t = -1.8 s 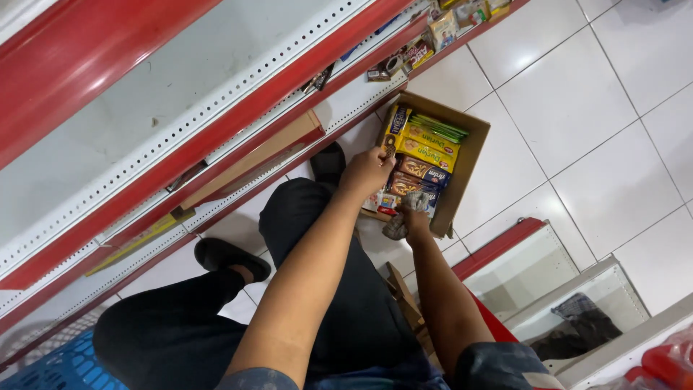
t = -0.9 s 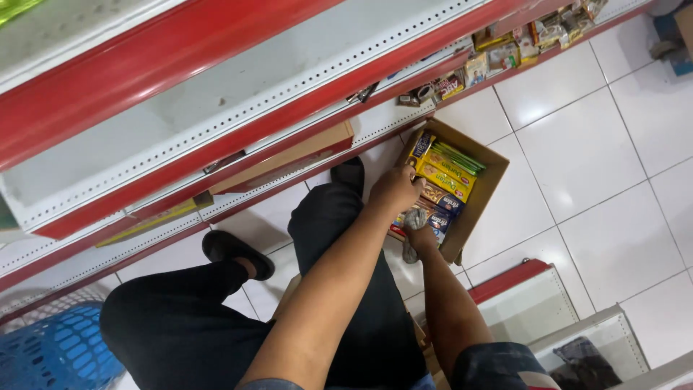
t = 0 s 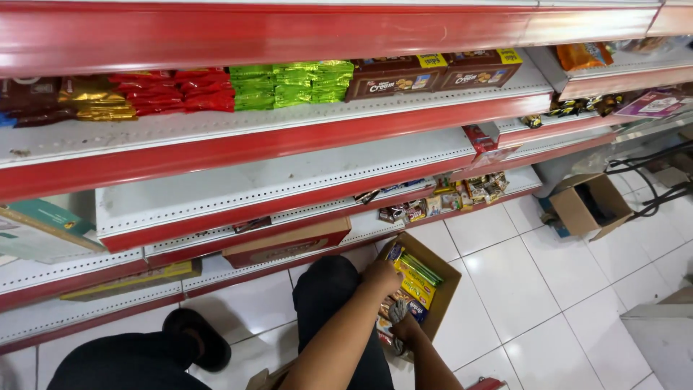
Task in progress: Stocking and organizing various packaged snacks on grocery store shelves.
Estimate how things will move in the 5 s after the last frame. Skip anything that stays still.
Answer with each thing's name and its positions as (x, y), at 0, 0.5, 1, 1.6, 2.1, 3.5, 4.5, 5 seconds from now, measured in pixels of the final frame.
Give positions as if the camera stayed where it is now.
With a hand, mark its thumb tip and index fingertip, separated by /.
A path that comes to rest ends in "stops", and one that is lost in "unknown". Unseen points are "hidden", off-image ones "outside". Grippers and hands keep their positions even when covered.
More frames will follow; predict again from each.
checkered cleaning cloth: (397, 320) (387, 323) (388, 320) (371, 319) hidden (311, 368) outside outside
red and white Arden snack pack: hidden hidden hidden hidden hidden (266, 343) (264, 387) (240, 340)
left hand: (404, 275)/(391, 265) (405, 274)/(390, 265) (408, 281)/(392, 276) (404, 270)/(391, 269) (410, 272)/(397, 267) (245, 341)/(278, 333) (245, 382)/(262, 361) (214, 357)/(195, 330)
right hand: (389, 328)/(392, 312) (379, 336)/(380, 333) (374, 325)/(381, 334) (365, 320)/(362, 319) (356, 301)/(363, 307) (313, 374)/(306, 337) outside/(262, 385) outside

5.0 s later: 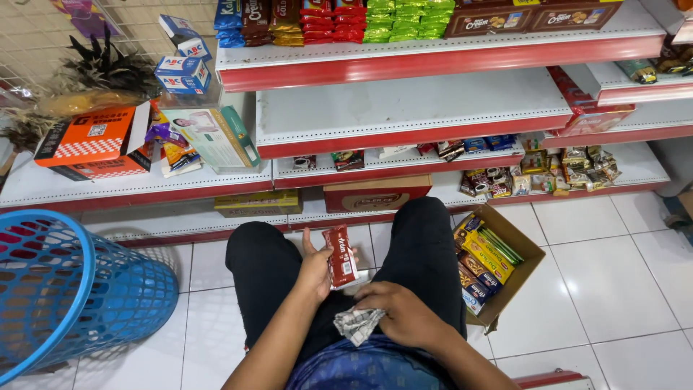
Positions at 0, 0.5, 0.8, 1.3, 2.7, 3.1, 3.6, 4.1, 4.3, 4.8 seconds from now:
checkered cleaning cloth: (358, 324) (384, 266) (385, 240) (378, 245) (481, 203) (478, 201) (475, 197) (471, 194) (471, 193) (466, 299)
red and white Arden snack pack: (341, 257) (373, 241) (357, 230) (355, 209) (526, 115) (539, 109) (545, 108) (544, 105) (549, 94) (549, 94)
left hand: (333, 244)/(319, 228) (347, 256)/(343, 278) (354, 264)/(356, 253) (357, 244)/(355, 231) (533, 130)/(527, 114) (542, 120)/(544, 86) (548, 137)/(548, 101) (542, 137)/(544, 99) (538, 140)/(542, 97) (498, 228)/(502, 216)
right hand: (384, 320)/(356, 311) (392, 275)/(375, 249) (388, 248)/(378, 227) (383, 249)/(373, 228) (481, 216)/(494, 201) (478, 215)/(492, 202) (475, 214)/(489, 198) (471, 212)/(483, 195) (470, 208)/(485, 193) (470, 296)/(474, 290)

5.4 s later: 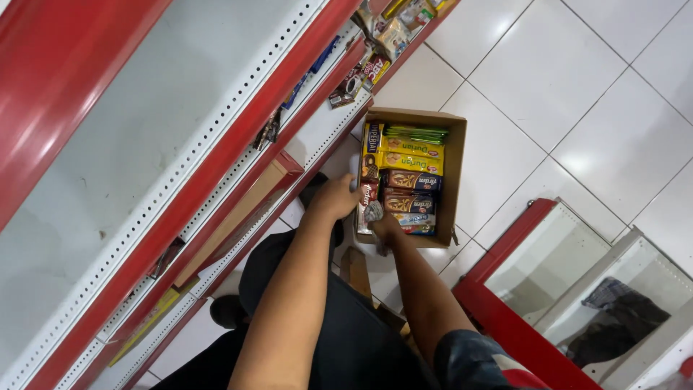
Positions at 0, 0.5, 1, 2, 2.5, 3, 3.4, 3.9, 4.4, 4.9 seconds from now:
checkered cleaning cloth: (375, 214) (363, 214) (371, 207) (318, 313) outside outside outside outside outside outside
red and white Arden snack pack: (367, 203) (364, 186) (360, 196) (166, 384) outside outside outside outside outside outside
left hand: (366, 191)/(351, 177) (373, 186)/(360, 173) (365, 192)/(355, 183) (179, 298)/(196, 287) (152, 374)/(182, 339) (166, 374)/(176, 346) (134, 378)/(201, 324) (185, 344)/(163, 317) (157, 357)/(169, 321) (149, 347)/(165, 311)
right hand: (369, 223)/(378, 219) (362, 222)/(372, 209) (368, 217)/(371, 211) (315, 328)/(298, 289) outside outside outside outside outside outside

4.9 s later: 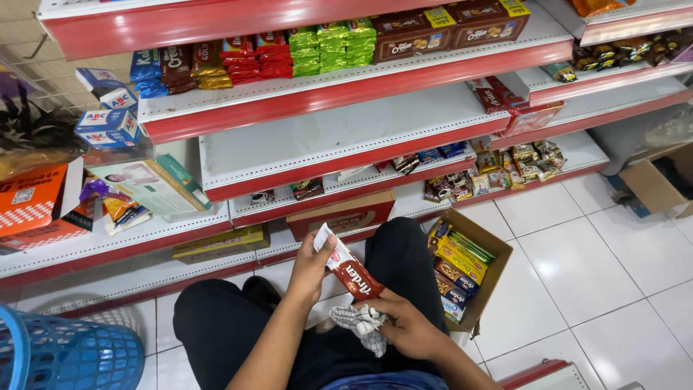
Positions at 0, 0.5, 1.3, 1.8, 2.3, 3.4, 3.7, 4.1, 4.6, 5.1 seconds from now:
checkered cleaning cloth: (361, 325) (404, 275) (423, 161) (398, 148) (399, 146) (399, 145) stops
red and white Arden snack pack: (346, 265) (403, 213) (504, 129) (496, 117) (488, 122) (488, 121) (487, 121) (487, 116) (491, 110) (490, 111)
left hand: (331, 237)/(332, 232) (382, 236)/(391, 226) (416, 163)/(415, 152) (392, 153)/(387, 137) (400, 150)/(387, 131) (398, 150)/(383, 135) (398, 149)/(385, 134) stops
right hand: (386, 328)/(356, 307) (410, 277)/(406, 256) (505, 152)/(521, 144) (494, 124)/(497, 123) (493, 123)/(494, 128) (489, 125)/(497, 128) (488, 127)/(495, 126) (488, 117)/(497, 122) (477, 120)/(493, 107) (474, 121)/(494, 110)

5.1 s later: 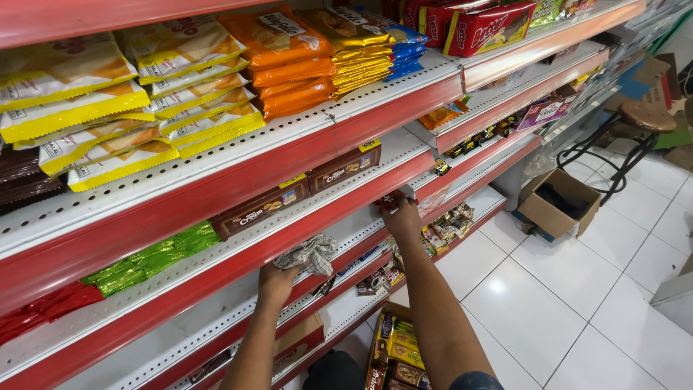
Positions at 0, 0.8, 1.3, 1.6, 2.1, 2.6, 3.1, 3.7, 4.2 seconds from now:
checkered cleaning cloth: (309, 255) (369, 305) (377, 348) (378, 333) (382, 332) (373, 326) (369, 389) outside outside
red and white Arden snack pack: (375, 378) (375, 378) (375, 378) (375, 378) (389, 377) (403, 376) outside outside outside
left hand: (309, 261)/(291, 248) (366, 313)/(357, 292) (370, 344)/(361, 329) (377, 342)/(376, 340) (384, 347)/(379, 342) (393, 333)/(374, 345) outside/(349, 389) outside outside
right hand: (381, 210)/(395, 195) outside outside outside outside/(371, 387) outside outside/(389, 376) outside outside

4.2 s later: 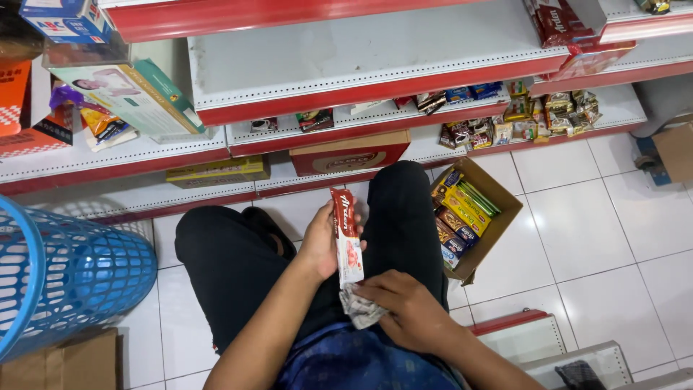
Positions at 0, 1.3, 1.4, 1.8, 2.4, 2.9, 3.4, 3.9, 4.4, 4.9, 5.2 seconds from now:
checkered cleaning cloth: (362, 305) (392, 266) (406, 253) (403, 250) (402, 261) (451, 198) (484, 145) (457, 160) (457, 165) (454, 171) (456, 171)
red and white Arden snack pack: (346, 236) (400, 241) (416, 216) (426, 208) (425, 234) (459, 152) (555, 87) (562, 46) stops
left hand: (330, 198)/(358, 203) (364, 218)/(388, 229) (365, 231)/(392, 234) (404, 264)/(382, 222) (387, 250)/(403, 230) (452, 185)/(454, 169) (488, 135)/(480, 123) (458, 146)/(455, 150) (458, 151)/(456, 154) stops
right hand: (383, 315)/(356, 290) (405, 268)/(391, 245) (421, 258)/(407, 233) (418, 253)/(417, 221) (437, 249)/(435, 208) (492, 201)/(492, 181) (572, 115)/(566, 112) (576, 57)/(575, 52) (571, 53)/(589, 56) (563, 50)/(570, 55) (565, 46)/(571, 54)

